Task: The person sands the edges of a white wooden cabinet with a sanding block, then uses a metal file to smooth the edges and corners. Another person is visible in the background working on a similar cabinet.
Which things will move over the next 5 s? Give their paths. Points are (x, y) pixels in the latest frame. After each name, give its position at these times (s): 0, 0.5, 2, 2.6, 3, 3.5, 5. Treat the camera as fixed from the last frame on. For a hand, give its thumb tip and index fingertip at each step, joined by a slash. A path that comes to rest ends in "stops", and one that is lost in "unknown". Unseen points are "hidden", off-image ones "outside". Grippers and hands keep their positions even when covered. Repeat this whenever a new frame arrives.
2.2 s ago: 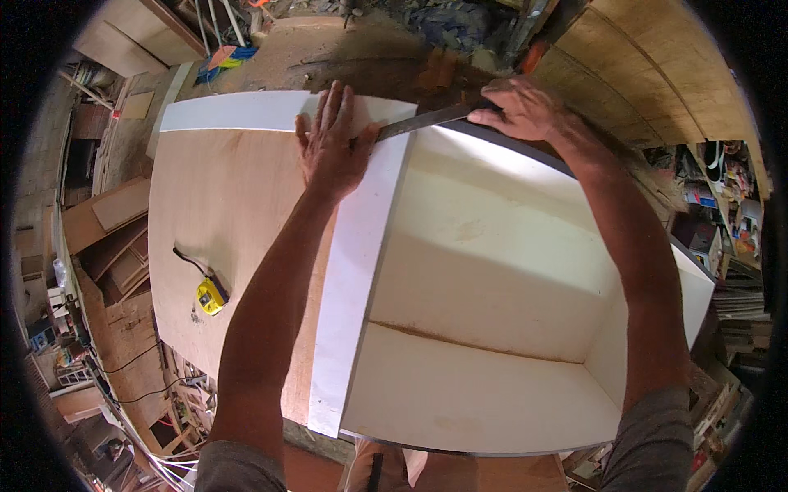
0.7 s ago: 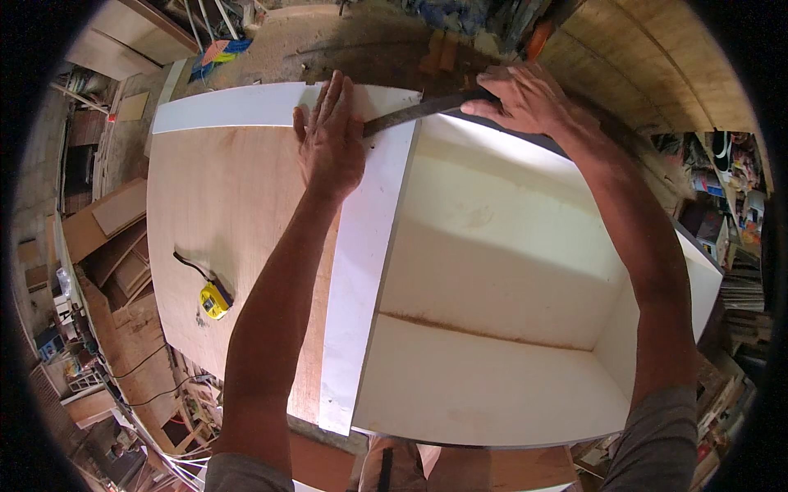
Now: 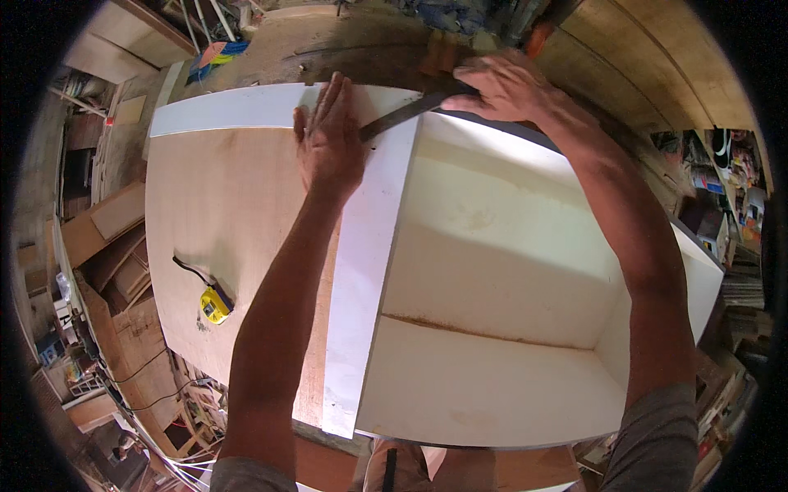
flat metal file with black handle: (416, 108) (434, 104) (562, 115) (530, 314) (535, 363) (546, 415) (528, 430)
left hand: (351, 113)/(351, 80) (389, 116)/(352, 78) (368, 117)/(351, 84) (407, 81)/(400, 79) (364, 52)/(353, 54) (413, 133)/(396, 88) (384, 417)/(344, 405)
right hand: (449, 107)/(468, 78) (473, 106)/(493, 81) (598, 162)/(614, 140) (527, 368)/(529, 372) (521, 416)/(521, 418) (530, 457)/(527, 457) (519, 463)/(518, 458)

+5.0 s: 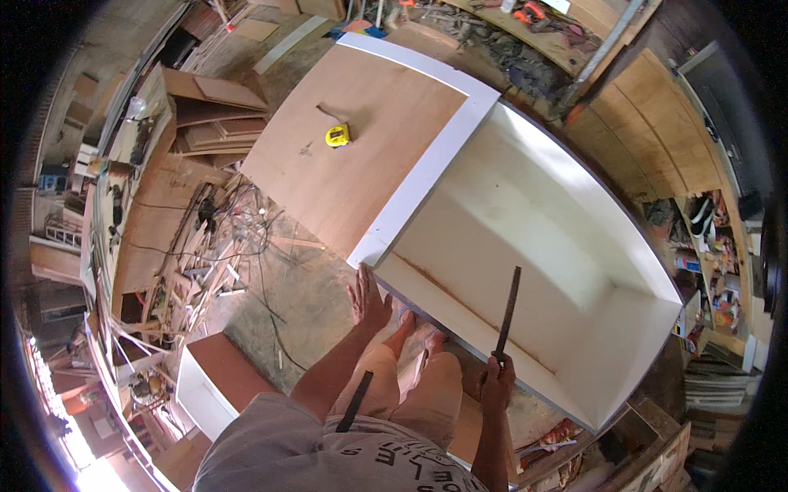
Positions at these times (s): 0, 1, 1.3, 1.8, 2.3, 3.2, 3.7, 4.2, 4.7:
flat metal file with black handle: (507, 320) (466, 254) (442, 217) (434, 212) (514, 234) (498, 349) (491, 353) (355, 241) (318, 189)
left hand: (388, 292)/(365, 265) (384, 235)/(371, 219) (436, 172)/(423, 148) (431, 170)/(426, 143) (443, 219)/(434, 183) (268, 353)/(262, 349) (265, 325)/(266, 321) (239, 369)/(240, 365) (185, 277)/(189, 273)
right hand: (493, 358)/(492, 358) (470, 286)/(467, 286) (447, 245)/(443, 247) (440, 239)/(439, 244) (497, 264)/(494, 267) (470, 375)/(471, 370) (455, 375)/(455, 375) (332, 271)/(334, 283) (303, 215)/(311, 220)

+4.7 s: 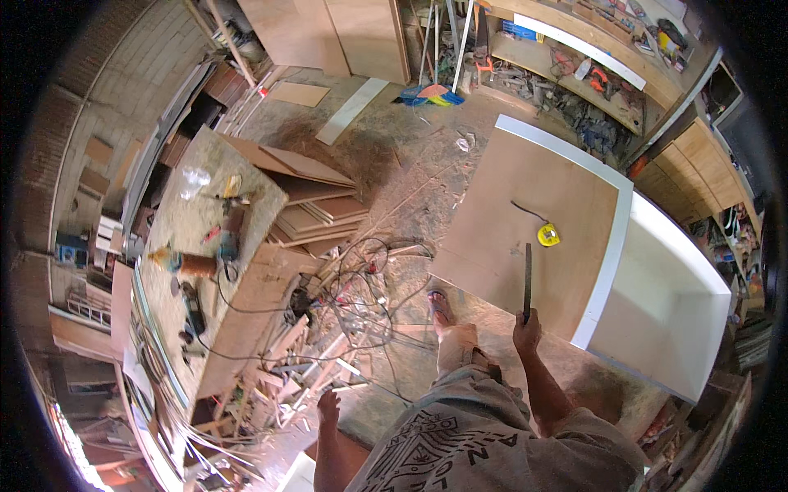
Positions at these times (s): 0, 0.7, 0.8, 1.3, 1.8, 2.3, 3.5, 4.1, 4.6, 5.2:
flat metal file with black handle: (528, 284) (499, 259) (500, 257) (487, 244) (501, 202) (515, 188) (501, 178) stops
small dark sanding block: hidden hidden hidden hidden hidden hidden (617, 235) (615, 248) (623, 221) (611, 274)
left hand: (333, 392)/(332, 386) (309, 294)/(312, 290) (316, 248)/(321, 248) (343, 140)/(343, 144) (411, 73)/(409, 74) (601, 112)/(600, 114) (612, 245)/(609, 250) (621, 259)/(604, 263) (630, 230)/(614, 234) (620, 284)/(599, 289)
right hand: (519, 311)/(526, 314) (480, 278)/(489, 286) (477, 275)/(484, 283) (460, 241)/(458, 251) (481, 185)/(474, 193) (503, 165)/(495, 170) (498, 155)/(490, 156) (499, 156)/(492, 153) stops

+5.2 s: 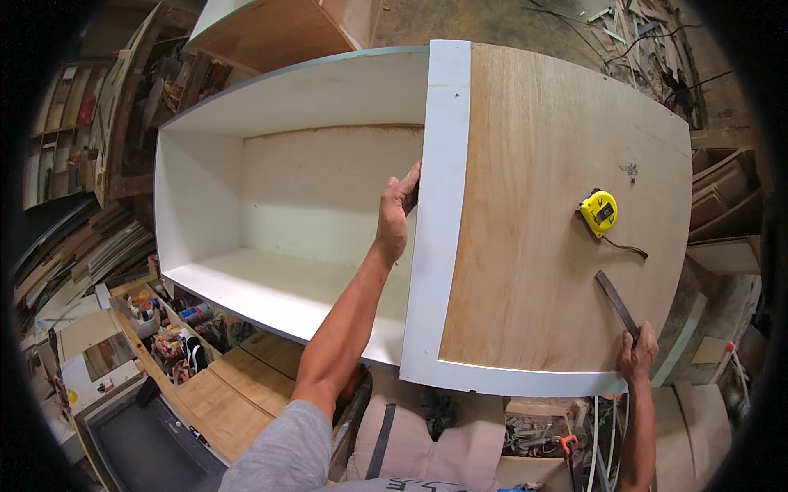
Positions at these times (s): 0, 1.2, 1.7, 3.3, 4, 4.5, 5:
flat metal file with black handle: (619, 306) (619, 303) (624, 301) (375, 382) (405, 371) (385, 371) (412, 383)
small dark sanding block: (412, 194) (415, 150) (409, 279) hidden hidden hidden hidden
left hand: (391, 176)/(427, 161) (400, 126)/(426, 117) (389, 270)/(417, 249) (386, 371)/(391, 357) (389, 344)/(402, 343) (386, 354)/(377, 347) (412, 357)/(416, 351)
right hand: (629, 332)/(639, 337) (628, 328)/(639, 334) (631, 326)/(640, 333) (406, 392)/(390, 382) (410, 414)/(396, 391) (379, 403)/(373, 391) (396, 421)/(385, 408)

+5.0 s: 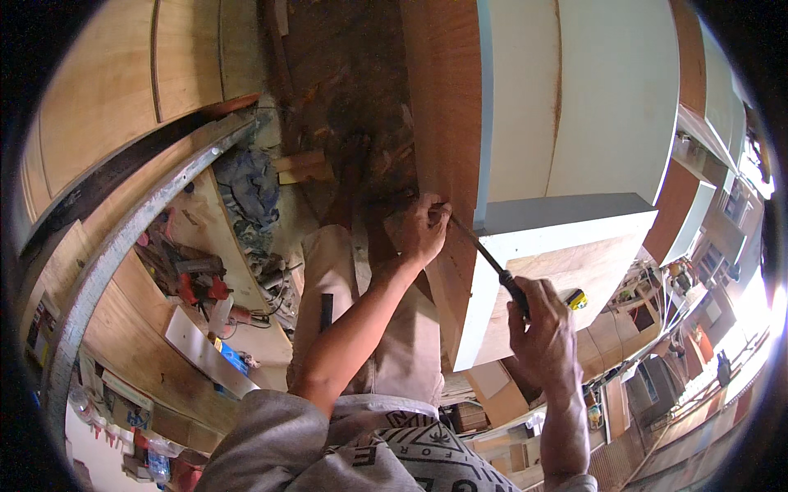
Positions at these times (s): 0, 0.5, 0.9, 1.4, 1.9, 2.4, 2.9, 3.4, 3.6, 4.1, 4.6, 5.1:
flat metal file with black handle: (489, 257) (496, 227) (497, 241) (500, 223) (491, 235) (485, 236) (484, 234) (484, 238) (486, 238) (487, 237) (487, 234) (492, 224)
left hand: (447, 208)/(442, 202) (454, 215)/(453, 216) (449, 222)/(449, 220) (454, 174)/(446, 163) (464, 173)/(463, 170) (459, 175)/(463, 171) (455, 180)/(458, 171) (454, 186)/(452, 179) (460, 189)/(459, 185) (461, 192)/(460, 189) (459, 196)/(457, 195) (457, 199)/(461, 201)
right hand: (517, 304)/(519, 282) (534, 245)/(535, 232) (537, 265)/(544, 252) (534, 272)/(533, 241) (507, 295)/(516, 256) (489, 294)/(501, 250) (494, 293)/(500, 247) (496, 295)/(500, 248) (499, 294)/(501, 247) (506, 280)/(503, 247) (501, 265)/(503, 244) (513, 243)/(517, 234)

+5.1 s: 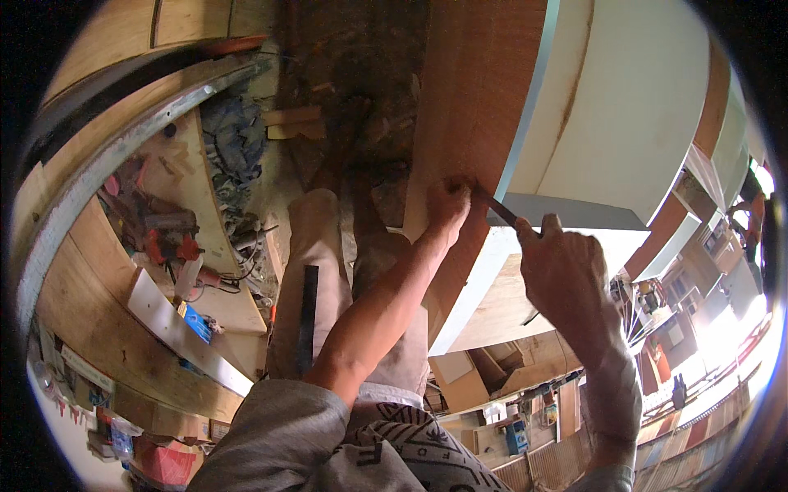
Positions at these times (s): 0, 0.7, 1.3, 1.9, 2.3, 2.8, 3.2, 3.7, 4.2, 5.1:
flat metal file with black handle: (505, 214) (501, 205) (502, 205) (501, 216) (510, 260) (512, 317) (492, 321) (507, 209) (506, 210) (542, 263)
left hand: (465, 181)/(468, 184) (460, 190)/(453, 192) (494, 247)/(467, 206) (489, 246)/(465, 211) (482, 247)/(457, 202) (491, 251)/(482, 225) (480, 224)/(471, 222) (463, 186)/(459, 189) (465, 205)/(458, 211) (445, 218)/(447, 210)
right hand: (534, 241)/(537, 231) (523, 213)/(531, 214) (534, 201)/(536, 199) (520, 212)/(528, 217) (541, 269)/(546, 274) (538, 346)/(542, 332) (524, 353)/(529, 339) (539, 230)/(548, 237) (536, 216)/(539, 217) (586, 276)/(594, 270)

